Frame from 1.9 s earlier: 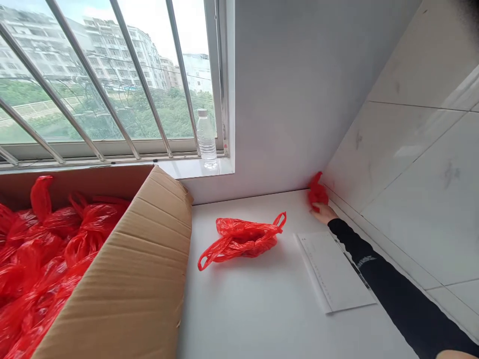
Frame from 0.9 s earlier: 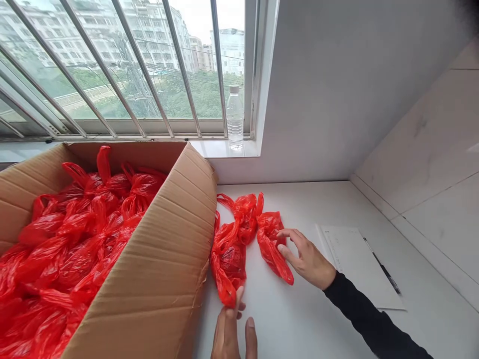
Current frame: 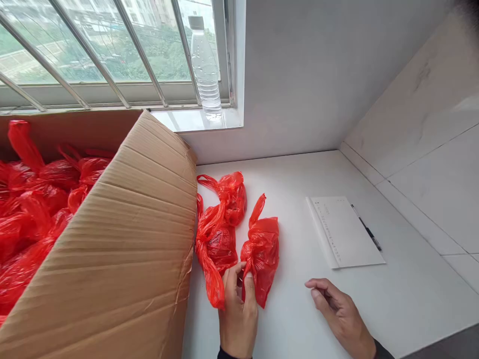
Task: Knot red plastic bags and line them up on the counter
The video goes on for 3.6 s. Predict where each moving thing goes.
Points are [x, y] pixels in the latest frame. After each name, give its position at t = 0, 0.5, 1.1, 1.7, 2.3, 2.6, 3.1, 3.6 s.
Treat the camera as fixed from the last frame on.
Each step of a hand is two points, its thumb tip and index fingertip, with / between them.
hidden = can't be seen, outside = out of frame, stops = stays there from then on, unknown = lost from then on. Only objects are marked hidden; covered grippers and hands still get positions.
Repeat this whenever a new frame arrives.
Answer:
red plastic bag: [261, 254] [262, 256] [266, 266] [283, 309] outside [282, 358] [257, 284] [264, 287]
left hand: [247, 273]/[246, 265] [247, 279]/[247, 273] [260, 278]/[251, 259] [264, 323]/[271, 300] outside/[294, 351] [273, 352]/[278, 342] [246, 290]/[238, 266] [255, 296]/[259, 295]
right hand: [311, 290]/[303, 287] [309, 288]/[302, 291] [307, 282]/[301, 285] [309, 293]/[296, 291] [299, 342]/[294, 327] [286, 328]/[286, 325] [291, 268]/[289, 265] [283, 279]/[282, 275]

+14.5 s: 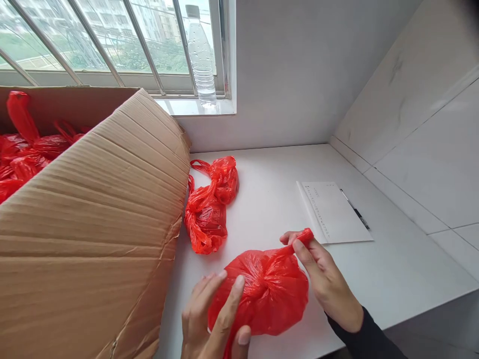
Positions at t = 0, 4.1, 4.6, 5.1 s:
red plastic bag: [206, 220] [206, 220] [219, 234] [243, 267]
left hand: [239, 322]/[241, 284] [219, 294]/[211, 259] [232, 288]/[226, 256] [220, 312]/[234, 282]
right hand: [294, 243]/[284, 250] [293, 249]/[290, 244] [293, 249]/[288, 246] [298, 250]/[296, 248]

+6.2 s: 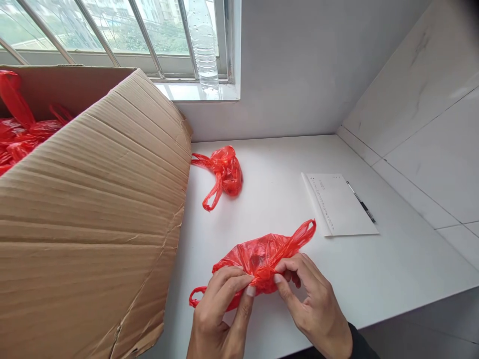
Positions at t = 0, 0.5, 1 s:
left hand: [250, 291]/[257, 282] [238, 288]/[244, 279] [236, 285]/[239, 277]
right hand: [281, 277]/[279, 277] [296, 269]/[293, 272] [299, 262]/[298, 268]

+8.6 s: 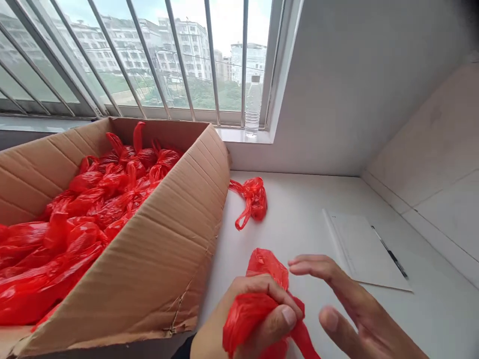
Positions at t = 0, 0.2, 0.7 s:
red plastic bag: [262, 304] [265, 310] [278, 319]
left hand: [296, 312]/[299, 320] [292, 321]/[295, 318] [279, 290]/[291, 280]

